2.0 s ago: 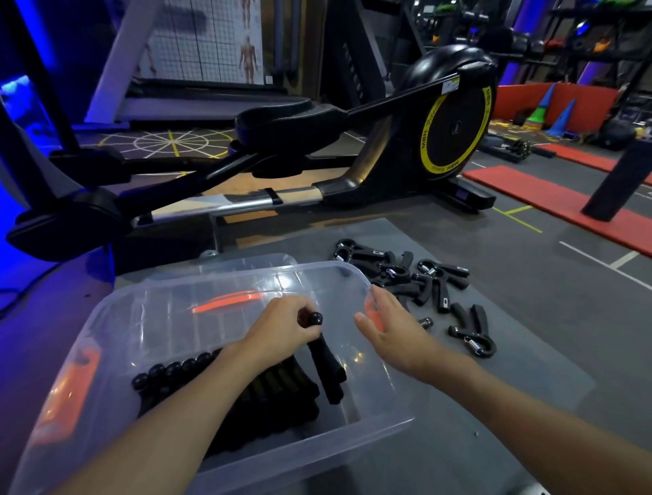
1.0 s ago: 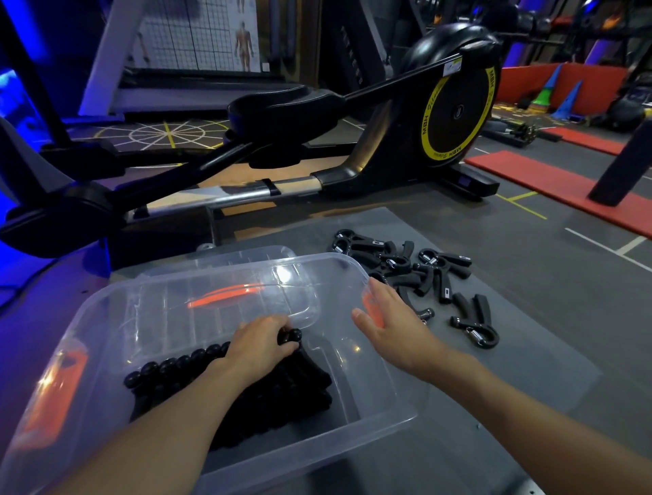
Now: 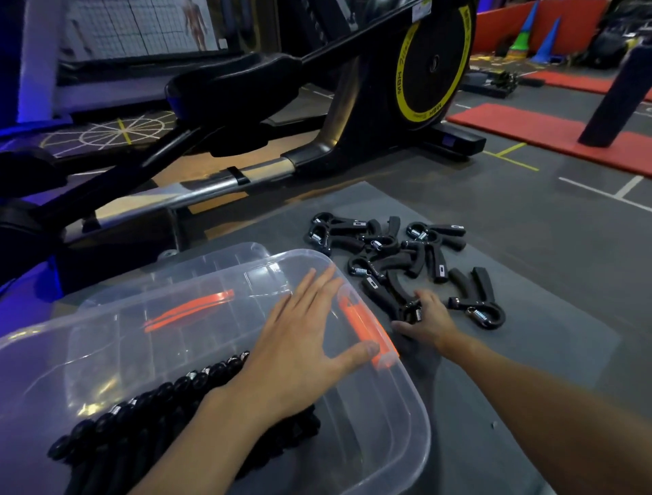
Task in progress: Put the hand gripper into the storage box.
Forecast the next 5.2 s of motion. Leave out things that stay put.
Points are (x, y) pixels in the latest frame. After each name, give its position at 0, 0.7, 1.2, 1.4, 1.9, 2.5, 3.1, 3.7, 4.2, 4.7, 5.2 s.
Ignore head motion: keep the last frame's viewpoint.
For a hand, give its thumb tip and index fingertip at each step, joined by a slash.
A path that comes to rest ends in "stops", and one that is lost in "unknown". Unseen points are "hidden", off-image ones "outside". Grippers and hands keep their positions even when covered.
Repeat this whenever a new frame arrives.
clear plastic storage box with orange latches: (194, 383) (194, 383) (194, 383) (194, 383) (194, 383) (194, 383) (194, 383) (188, 403) (188, 402) (186, 400) (198, 379)
black hand gripper: (393, 299) (397, 314) (404, 285) (390, 244) (237, 366) (231, 368) (248, 376) (300, 385) (300, 389) (301, 386) (301, 402)
left hand: (375, 345)/(343, 267) (378, 347)/(348, 268) (361, 317)/(348, 274) (332, 265)/(330, 248) (281, 258)/(286, 243) (266, 254)/(272, 255) (282, 281)/(269, 273) (305, 344)/(281, 339) (293, 356)/(275, 348) (291, 354)/(274, 342) (323, 316)/(309, 317)
right hand: (390, 326)/(415, 293) (386, 334)/(410, 305) (400, 319)/(420, 275) (395, 283)/(410, 223) (366, 335)/(336, 250) (332, 285)/(314, 262) (330, 301)/(333, 269) (331, 337)/(333, 282) (332, 344)/(334, 281) (333, 345)/(336, 282) (350, 299)/(344, 290)

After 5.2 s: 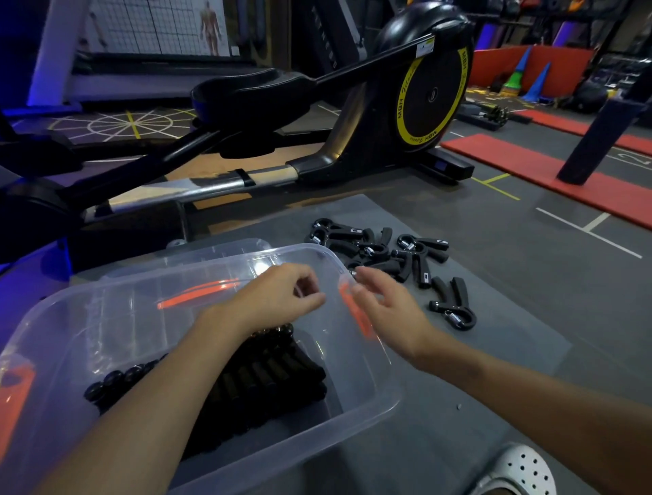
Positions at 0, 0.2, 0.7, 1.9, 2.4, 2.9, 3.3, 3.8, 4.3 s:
black hand gripper: (453, 304) (453, 304) (452, 290) (425, 322) (441, 270) (437, 226) hidden (297, 337) (314, 338)
left hand: (327, 297)/(315, 297) (381, 292)/(372, 285) (390, 311)/(380, 279) (394, 312)/(383, 283) (374, 281)/(373, 268) (372, 273)/(381, 248) (366, 255)/(361, 239) (335, 268)/(317, 266) (315, 307)/(293, 309)
right hand: (351, 283)/(345, 277) (397, 275)/(398, 268) (419, 303)/(447, 293) (400, 351)/(439, 319) (422, 301)/(458, 252) (392, 272)/(417, 178) (376, 195)/(364, 200) (348, 259)/(344, 265) (336, 299)/(340, 272)

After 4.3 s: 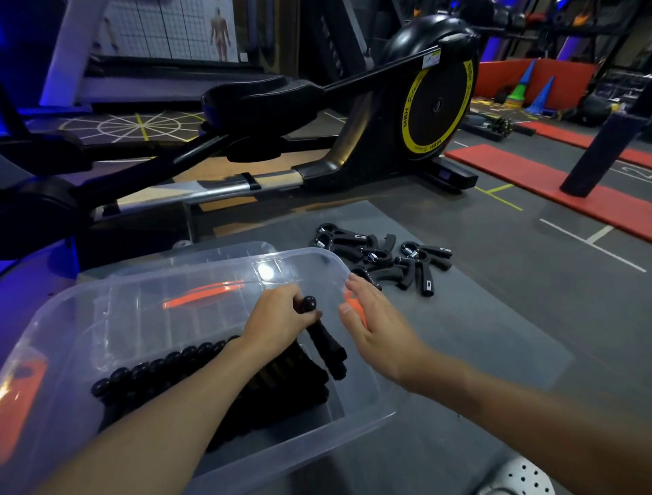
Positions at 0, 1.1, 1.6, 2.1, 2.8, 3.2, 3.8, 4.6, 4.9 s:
clear plastic storage box with orange latches: (194, 369) (191, 369) (193, 367) (210, 375) (230, 394) (259, 396) (276, 396) (275, 316) (275, 316)
black hand gripper: (324, 339) (320, 358) (329, 358) (313, 405) stops
left hand: (320, 310)/(298, 312) (325, 342)/(310, 317) (339, 360)/(318, 309) (261, 292)/(263, 262) (244, 297)/(237, 266) (245, 315)/(240, 284) (244, 330)/(230, 288) (373, 251)/(350, 237) (375, 255)/(353, 235)
right hand: (342, 303)/(345, 277) (343, 316)/(349, 280) (343, 317)/(348, 281) (325, 380)/(341, 347) (361, 336)/(408, 315) (359, 300)/(394, 264) (328, 312)/(370, 260) (403, 276)/(424, 272) (397, 277)/(428, 266)

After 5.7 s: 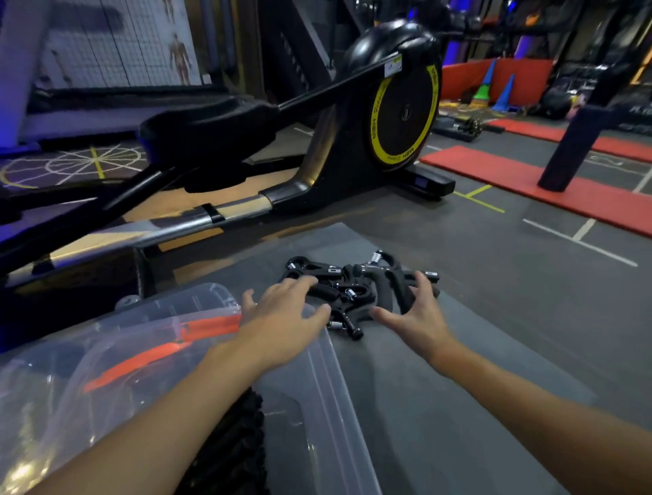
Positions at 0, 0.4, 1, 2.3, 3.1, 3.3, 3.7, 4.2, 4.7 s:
black hand gripper: (387, 285) (320, 278) (261, 419) (274, 456) stops
black hand gripper: (349, 318) (349, 318) (349, 318) (349, 318) (356, 322) (362, 336) (380, 355) (354, 285) (300, 331)
left hand: (329, 302)/(319, 282) (287, 265)/(280, 248) (248, 385)/(246, 371) (306, 325)/(299, 304) (333, 331)/(313, 289) (335, 331)/(313, 291) (324, 324)/(311, 293) (367, 327)/(350, 285) (276, 304)/(264, 289)
right hand: (365, 309)/(405, 272) (309, 318)/(359, 238) (280, 383)/(295, 331) (365, 322)/(370, 312) (339, 341)/(362, 323) (340, 359)/(365, 345) (373, 351)/(401, 355) (340, 255)/(364, 283) (306, 287)/(308, 308)

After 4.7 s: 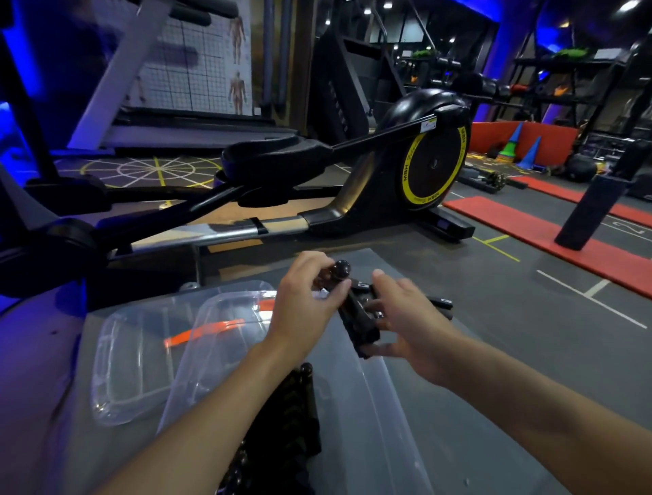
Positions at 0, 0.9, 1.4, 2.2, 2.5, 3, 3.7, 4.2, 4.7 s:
black hand gripper: (354, 309) (320, 410) (318, 403) stops
black hand gripper: (438, 305) (438, 305) (438, 305) (438, 305) (438, 305) (438, 305) (425, 321) (455, 387) (463, 400)
black hand gripper: (383, 301) (383, 301) (383, 301) (383, 301) (383, 301) (417, 332) (439, 437) stops
black hand gripper: (346, 281) (346, 281) (346, 281) (342, 278) (339, 285) (368, 354) (375, 388) stops
black hand gripper: (343, 294) (343, 294) (343, 294) (343, 294) (348, 298) (392, 356) (410, 419) stops
left hand: (349, 282)/(343, 270) (325, 378)/(319, 370) (340, 310)/(341, 310) (366, 283)/(350, 280) (366, 283)/(350, 282) (367, 284)/(352, 282) (385, 291)/(369, 294) (413, 341)/(403, 333) (412, 348)/(400, 342)
right hand: (372, 272)/(367, 289) (350, 339)/(363, 312) (368, 313)/(370, 304) (323, 279)/(337, 278) (330, 292)/(340, 282) (368, 358)/(368, 339) (408, 328)/(410, 322) (439, 387)/(441, 373) (467, 418)/(482, 385)

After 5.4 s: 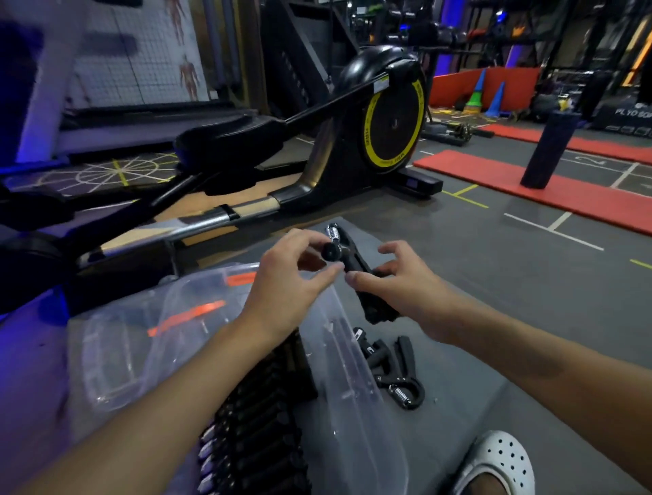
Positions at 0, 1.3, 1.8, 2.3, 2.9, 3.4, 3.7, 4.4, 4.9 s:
black hand gripper: (357, 274) (304, 446) (302, 449) (314, 464) (314, 464) (314, 464) (314, 464) (314, 464) hidden
black hand gripper: (398, 376) (398, 376) (398, 376) (398, 376) (410, 361) (387, 315) (359, 323) (318, 426) (318, 449)
left hand: (342, 264)/(337, 248) (304, 424)/(293, 413) (297, 424)/(296, 409) (361, 350)/(346, 307) (364, 356)/(349, 317) (358, 312)/(370, 287) (337, 323)/(358, 295) (322, 389)/(308, 377) (321, 425)/(311, 408)
right hand: (344, 272)/(373, 246) (318, 340)/(328, 302) (329, 324)/(330, 304) (394, 387)/(418, 366) (408, 391)/(413, 379) (399, 339)/(396, 324) (380, 331)/(372, 323) (342, 367)/(342, 328) (340, 371)/(342, 319)

